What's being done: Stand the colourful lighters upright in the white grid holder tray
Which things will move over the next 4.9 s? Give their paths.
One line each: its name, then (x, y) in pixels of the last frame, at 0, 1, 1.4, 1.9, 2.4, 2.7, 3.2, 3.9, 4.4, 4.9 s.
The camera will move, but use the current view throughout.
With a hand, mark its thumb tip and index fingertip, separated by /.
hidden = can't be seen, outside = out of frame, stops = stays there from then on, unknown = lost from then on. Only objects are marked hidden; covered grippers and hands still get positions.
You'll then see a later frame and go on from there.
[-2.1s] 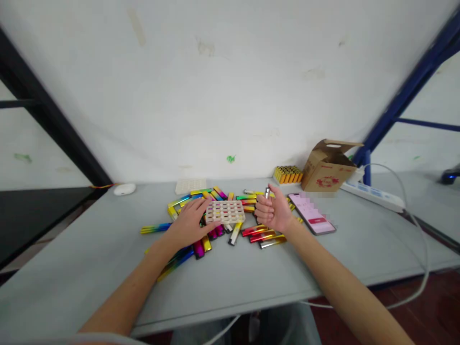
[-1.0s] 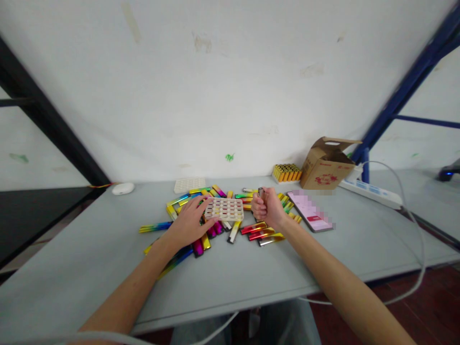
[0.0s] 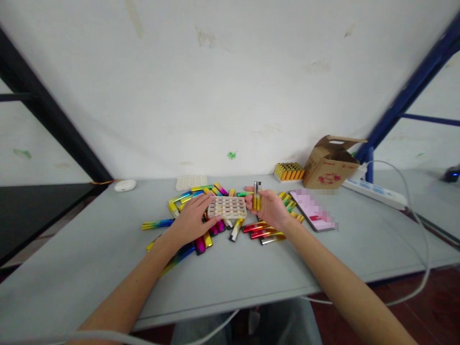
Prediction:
gold and silver lighter: (257, 196) (249, 194) (248, 196) (244, 196) (240, 197) stops
gold and silver lighter: (249, 188) (249, 188) (249, 188) (249, 188) (249, 188) (249, 188) (249, 188) (252, 189) (254, 190) (259, 187)
left hand: (220, 217)/(216, 199) (222, 220)/(226, 203) (222, 221)/(227, 204) (221, 222)/(224, 203) (222, 224)/(225, 204) (220, 225)/(224, 207) (219, 227)/(222, 206) (228, 226)/(231, 207) (228, 229)/(233, 211) (227, 229)/(233, 211)
right hand: (259, 191)/(248, 189) (248, 196)/(246, 194) (247, 197)/(244, 195) (251, 196)/(243, 186) (255, 195)/(246, 192) (248, 196)/(243, 192) (261, 190)/(254, 188) (260, 191)/(254, 189) (258, 192)/(256, 188) (260, 186)/(260, 187)

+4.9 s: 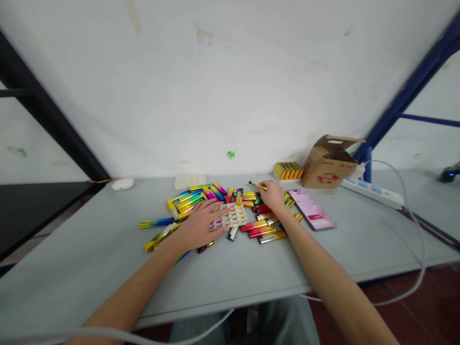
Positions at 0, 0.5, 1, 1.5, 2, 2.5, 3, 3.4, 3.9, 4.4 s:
right hand: (259, 186)/(259, 186) (260, 176)/(258, 178) (259, 184)/(259, 190) (255, 184)/(249, 180) (267, 174)/(258, 183) (265, 177)/(268, 193) (261, 178)/(263, 192) (259, 181)/(261, 193) (260, 181)/(262, 194) (266, 176)/(257, 188)

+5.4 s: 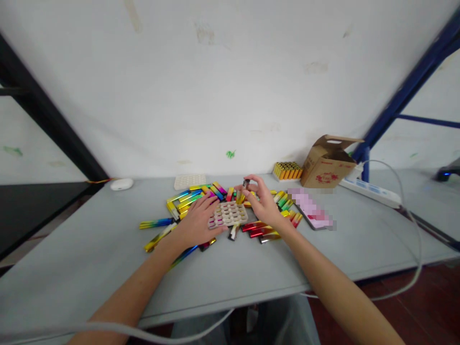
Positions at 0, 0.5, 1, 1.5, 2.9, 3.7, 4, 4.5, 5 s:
gold and silver lighter: (244, 190) (231, 200) (235, 198) (234, 198) (235, 198) (230, 197) stops
right hand: (244, 193)/(243, 181) (233, 201)/(232, 194) (236, 195)/(236, 189) (239, 193)/(237, 188) (240, 194)/(234, 190) (262, 182)/(258, 172) (264, 190)/(261, 187) (251, 194)/(247, 192) (245, 194)/(246, 192)

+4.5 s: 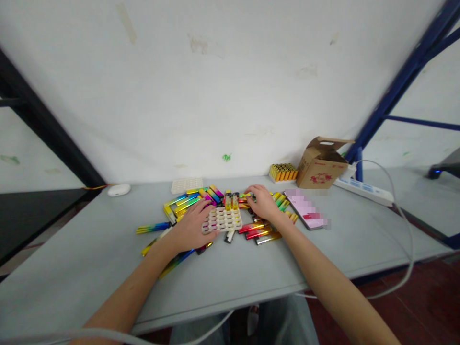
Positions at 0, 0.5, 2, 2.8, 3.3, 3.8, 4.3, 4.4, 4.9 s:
gold and silver lighter: hidden hidden hidden (274, 220) (274, 220) (269, 219) (264, 218) (262, 218) (256, 219)
right hand: (248, 197)/(244, 194) (242, 197)/(243, 195) (253, 192)/(247, 189) (280, 182)/(272, 182) (272, 187)/(265, 186) (257, 219)/(256, 217) (260, 220)/(259, 222) (259, 220)/(259, 223) (252, 222)/(253, 220)

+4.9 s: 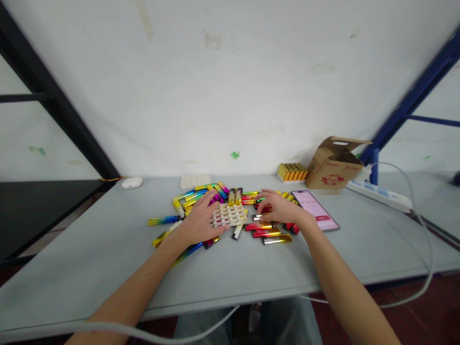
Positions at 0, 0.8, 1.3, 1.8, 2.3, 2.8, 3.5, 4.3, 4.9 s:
gold and silver lighter: (262, 218) (260, 189) (267, 188) (273, 189) (272, 189) (265, 191) stops
right hand: (259, 220)/(260, 218) (259, 186)/(259, 186) (262, 183)/(263, 183) (276, 174)/(276, 196) (274, 178)/(277, 196) (263, 183)/(264, 195) (261, 187)/(263, 197) (261, 186)/(263, 197) (263, 182)/(264, 199)

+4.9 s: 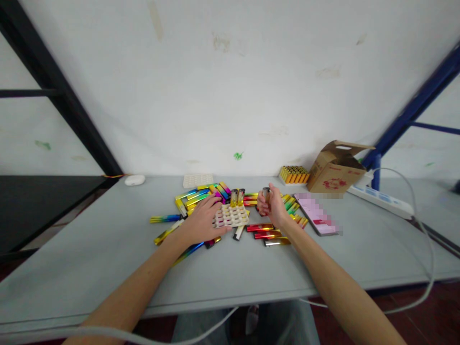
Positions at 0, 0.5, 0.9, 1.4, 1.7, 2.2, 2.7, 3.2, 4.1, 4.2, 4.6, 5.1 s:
gold and silver lighter: (265, 196) (265, 195) (265, 195) (263, 194) (261, 192) (253, 192) (232, 199) (228, 197) stops
gold and silver lighter: hidden hidden hidden hidden hidden hidden (284, 221) (284, 221) (284, 221) (284, 221) (282, 220) (281, 212)
right hand: (266, 183)/(266, 201) (264, 188)/(266, 198) (264, 184)/(264, 198) (263, 192)/(259, 188) (259, 186)/(258, 188) (253, 191)/(257, 177) (232, 202)/(234, 191) (226, 200)/(227, 194) (273, 196)/(266, 197) (273, 201)/(268, 202) (280, 225)/(272, 217) (274, 219)/(273, 215)

